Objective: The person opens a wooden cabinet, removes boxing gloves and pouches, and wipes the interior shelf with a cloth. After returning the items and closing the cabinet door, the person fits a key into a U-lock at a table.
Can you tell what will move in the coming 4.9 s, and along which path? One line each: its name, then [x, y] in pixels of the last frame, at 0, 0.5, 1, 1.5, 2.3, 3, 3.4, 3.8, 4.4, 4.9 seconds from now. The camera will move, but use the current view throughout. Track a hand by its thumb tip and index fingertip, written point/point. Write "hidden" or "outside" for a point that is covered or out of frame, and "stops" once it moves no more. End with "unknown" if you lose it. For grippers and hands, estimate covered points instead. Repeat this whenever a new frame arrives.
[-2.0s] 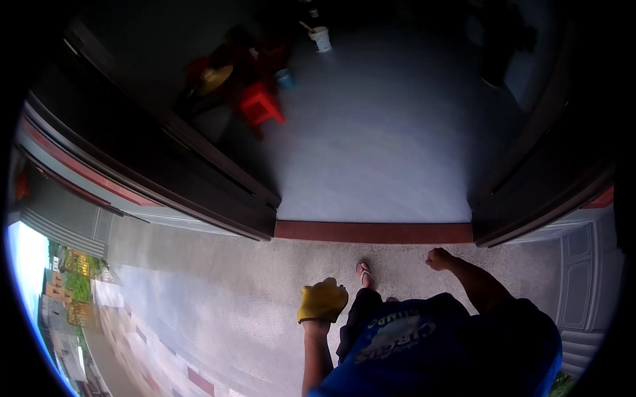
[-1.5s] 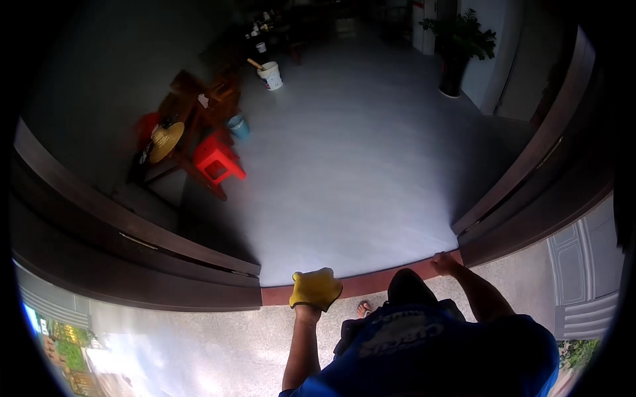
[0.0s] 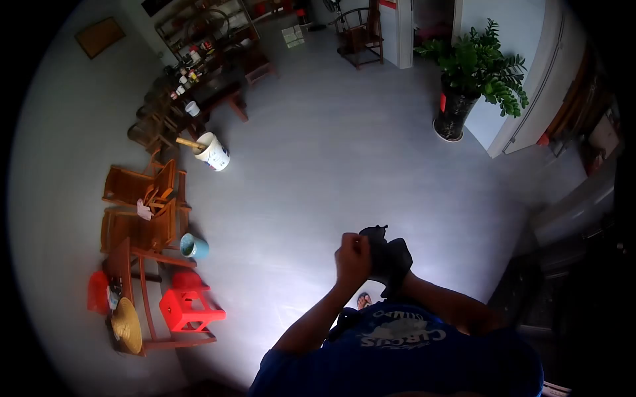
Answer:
yellow and dark gray cloth: [386, 258] [398, 105] [319, 60] [311, 40] [304, 24] [328, 37] [293, 20] [295, 22] [290, 19] [278, 18]
left hand: [365, 238]/[361, 238] [374, 108]/[370, 102] [310, 65]/[320, 62] [307, 36]/[314, 36] [284, 36]/[284, 38] [281, 31]/[279, 32] [272, 53]/[272, 54] [265, 49]/[264, 52] [264, 38]/[263, 40] [257, 38]/[258, 39]
right hand: [365, 277]/[366, 255] [377, 112]/[377, 105] [319, 57]/[316, 58] [323, 36]/[320, 37] [300, 23]/[299, 26] [325, 38]/[324, 39] [290, 19]/[292, 22] [293, 22]/[293, 23] [288, 19]/[288, 20] [276, 18]/[276, 20]

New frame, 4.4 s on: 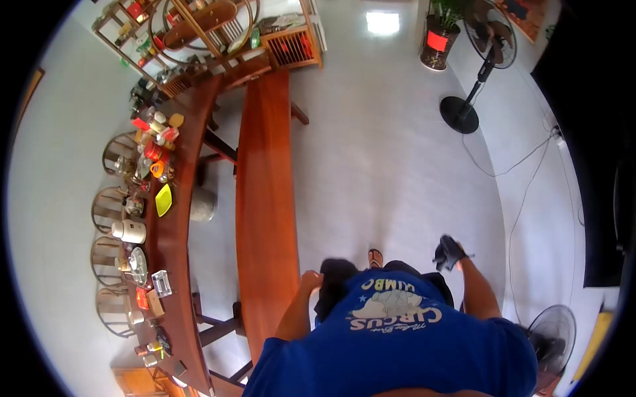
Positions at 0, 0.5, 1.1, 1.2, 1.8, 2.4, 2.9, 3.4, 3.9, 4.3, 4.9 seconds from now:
yellow and dark gray cloth: [448, 252] [410, 147] [393, 84] [388, 74] [338, 32] [311, 18] [307, 16] [302, 25] [295, 38] [302, 48] [295, 44]
short wooden bench: [243, 71] [243, 71] [243, 71] [243, 71] [243, 71] [243, 71] [243, 71] [243, 71] [234, 74] [231, 75] [220, 83]
left hand: [323, 273]/[318, 278] [305, 209]/[305, 221] [296, 98]/[294, 105] [293, 99]/[292, 106] [293, 77]/[291, 82] [284, 62]/[283, 65] [274, 50]/[271, 54] [271, 50]/[267, 51] [269, 53]/[264, 51] [265, 56]/[261, 54] [250, 67]/[248, 63]
right hand: [443, 237]/[441, 252] [400, 135]/[399, 145] [385, 78]/[385, 86] [380, 70]/[380, 76] [332, 29]/[334, 36] [307, 21]/[308, 23] [303, 18]/[304, 21] [299, 27]/[298, 29] [293, 38]/[291, 41] [300, 47]/[299, 50] [297, 39]/[295, 42]

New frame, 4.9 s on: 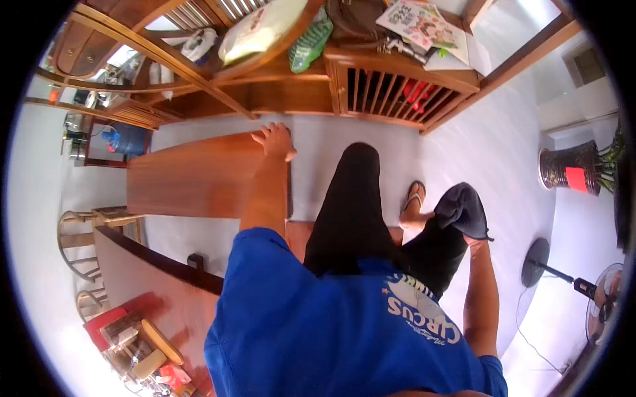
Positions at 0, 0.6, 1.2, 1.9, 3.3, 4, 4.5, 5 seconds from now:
yellow and dark gray cloth: [461, 209] [440, 204] [426, 207] [435, 210] [439, 213] [482, 219] [500, 209] [480, 191]
short wooden bench: [207, 179] [191, 191] [197, 188] stops
slatted wooden cabinet door: [397, 96] [397, 96] [392, 95] [386, 97] [382, 112] [460, 166] [469, 161] [470, 142]
left hand: [287, 152]/[278, 129] [259, 176]/[252, 156] [345, 100]/[340, 105] [342, 92]/[343, 93] [350, 140]/[343, 142] [449, 234]/[457, 204] [362, 158]/[352, 146] [310, 221]/[304, 219]
right hand: [469, 194]/[457, 191] [443, 193]/[431, 183] [426, 196]/[427, 183] [443, 193]/[429, 194] [448, 199]/[440, 193] [488, 208]/[491, 204] [514, 207]/[515, 212] [496, 190]/[489, 181]

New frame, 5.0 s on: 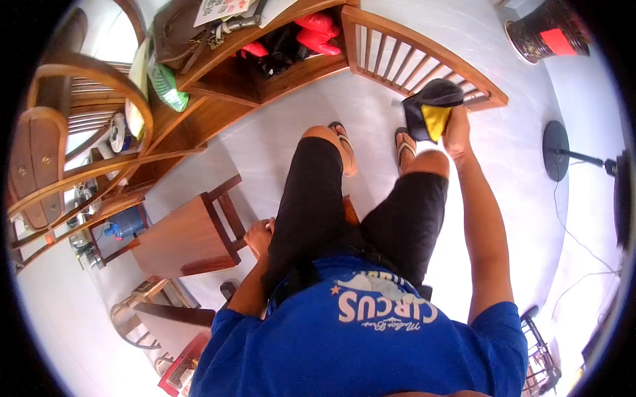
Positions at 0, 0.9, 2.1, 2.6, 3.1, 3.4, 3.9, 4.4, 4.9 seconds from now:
yellow and dark gray cloth: [432, 109] [319, 106] [294, 176] [297, 173] [316, 177] [301, 176] stops
red and black boxing glove: [258, 54] [258, 54] [258, 54] [250, 54] [254, 238] [291, 284] [298, 283] stops
red and black boxing glove: [316, 22] [316, 22] [316, 22] [316, 22] [316, 22] [316, 22] [316, 22] [316, 22] [299, 23]
black fabric bag: [284, 44] [284, 44] [284, 44] [284, 44] [284, 44] [284, 44] [284, 44] [279, 37] [281, 29]
left hand: [271, 226]/[266, 226] [268, 221]/[256, 215] [305, 181]/[301, 180] [298, 180]/[295, 182] [308, 186]/[306, 186] [301, 185]/[297, 186] stops
right hand: [453, 99]/[438, 91] [315, 101]/[313, 109] [284, 112]/[274, 98] [263, 69]/[258, 65] [290, 233]/[271, 231] [321, 272]/[317, 272] [266, 97]/[260, 86] [284, 54]/[278, 53] [293, 26]/[293, 18]

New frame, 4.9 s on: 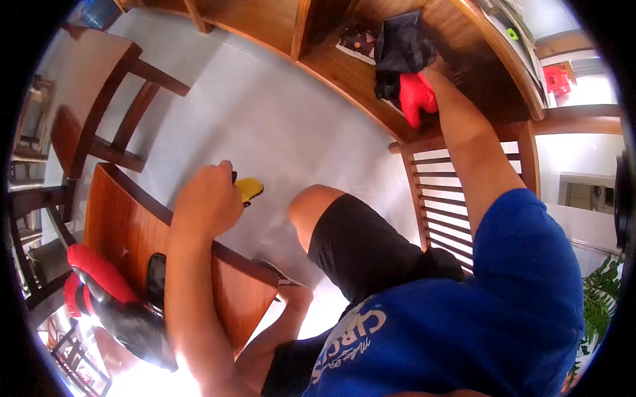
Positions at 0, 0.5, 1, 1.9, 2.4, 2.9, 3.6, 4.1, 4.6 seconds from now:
yellow and dark gray cloth: [247, 189] [250, 191] hidden hidden [235, 182] [239, 178] [246, 178] [247, 175] [236, 163]
red and black boxing glove: [422, 65] [384, 77] [180, 85] [127, 393] [124, 353] stops
red and black boxing glove: [411, 96] [411, 96] [411, 96] [411, 96] [411, 96] [419, 84] [396, 94] [393, 92] [382, 96]
black fabric bag: [403, 48] [346, 47] [94, 139] outside outside hidden hidden hidden hidden
brown patterned pouches: [358, 43] [358, 43] [358, 43] [358, 43] [358, 43] [358, 43] [358, 43] [379, 43] [368, 44]
left hand: [228, 188]/[223, 184] [235, 195]/[228, 186] [230, 196]/[231, 186] [200, 236]/[196, 221] [219, 183]/[213, 172] [222, 175]/[215, 174] [226, 180]/[221, 176] [226, 178]/[223, 176] [213, 162]/[206, 161]
right hand: [413, 59]/[422, 56] [389, 61]/[390, 62] [137, 64]/[136, 54] outside [277, 87]/[284, 71] [394, 79]/[400, 61] [390, 86]/[391, 70] [380, 78]/[384, 49] [347, 64]/[346, 55]

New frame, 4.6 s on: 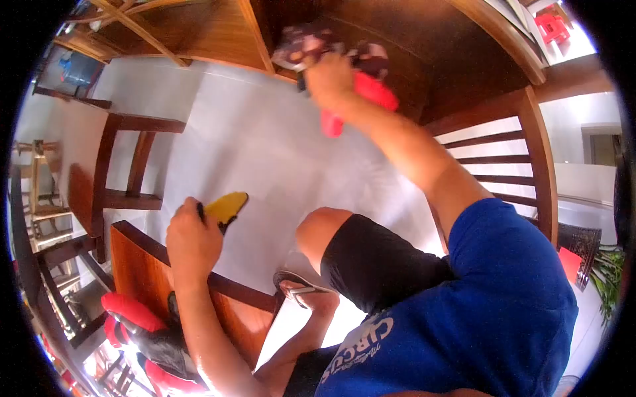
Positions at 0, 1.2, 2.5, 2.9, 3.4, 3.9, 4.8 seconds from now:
yellow and dark gray cloth: [225, 208] [232, 203] [342, 61] [326, 42] [335, 77] [344, 84] [347, 79]
red and black boxing glove: [360, 97] [294, 216] stops
brown patterned pouches: [323, 52] [258, 187] stops
left hand: [203, 214]/[198, 214] [197, 197]/[196, 202] [212, 206]/[198, 214] [211, 203]/[197, 211] [208, 203]/[198, 210] [207, 206]/[194, 212] [213, 203]/[202, 209]
right hand: [315, 74]/[312, 64] [253, 206]/[265, 194] [356, 23]/[354, 23] [330, 59]/[315, 54] [340, 88]/[341, 85] [339, 99]/[336, 81] [325, 88]/[330, 70]

